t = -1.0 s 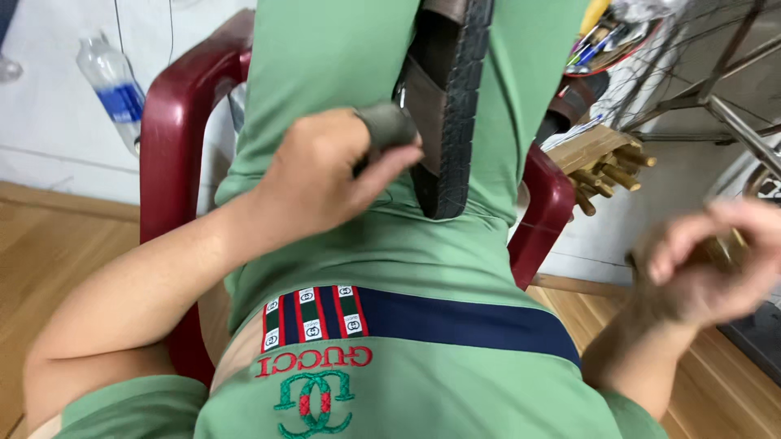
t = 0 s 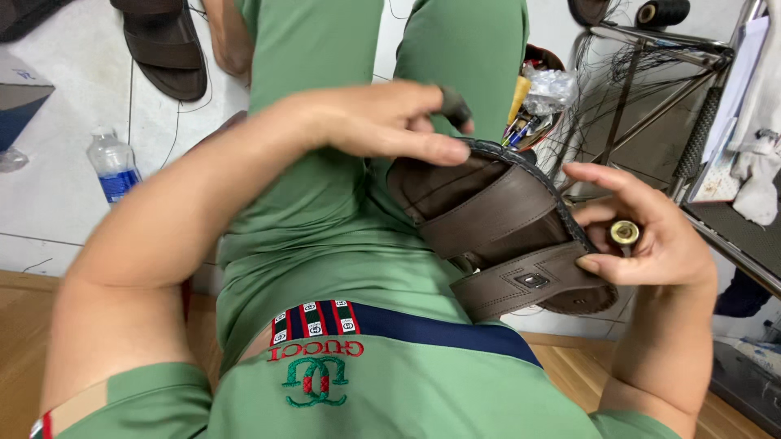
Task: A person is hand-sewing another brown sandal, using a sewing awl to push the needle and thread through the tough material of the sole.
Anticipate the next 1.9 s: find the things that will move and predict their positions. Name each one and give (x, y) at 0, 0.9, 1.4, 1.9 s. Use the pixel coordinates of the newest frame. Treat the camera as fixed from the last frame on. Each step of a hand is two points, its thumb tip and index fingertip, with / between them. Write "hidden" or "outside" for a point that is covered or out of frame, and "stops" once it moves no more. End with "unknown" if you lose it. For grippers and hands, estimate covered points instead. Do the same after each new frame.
brown two-strap sandal: (500, 228) (462, 141) (482, 127) (437, 130)
brass-capped sewing awl: (624, 234) (568, 77) (607, 133) (516, 118)
left hand: (460, 153)/(469, 137) (380, 115)/(413, 17) (344, 93)/(357, 35) unknown
right hand: (580, 266)/(571, 175) (508, 74)/(511, 33) (561, 113)/(593, 60) (481, 119)/(501, 51)

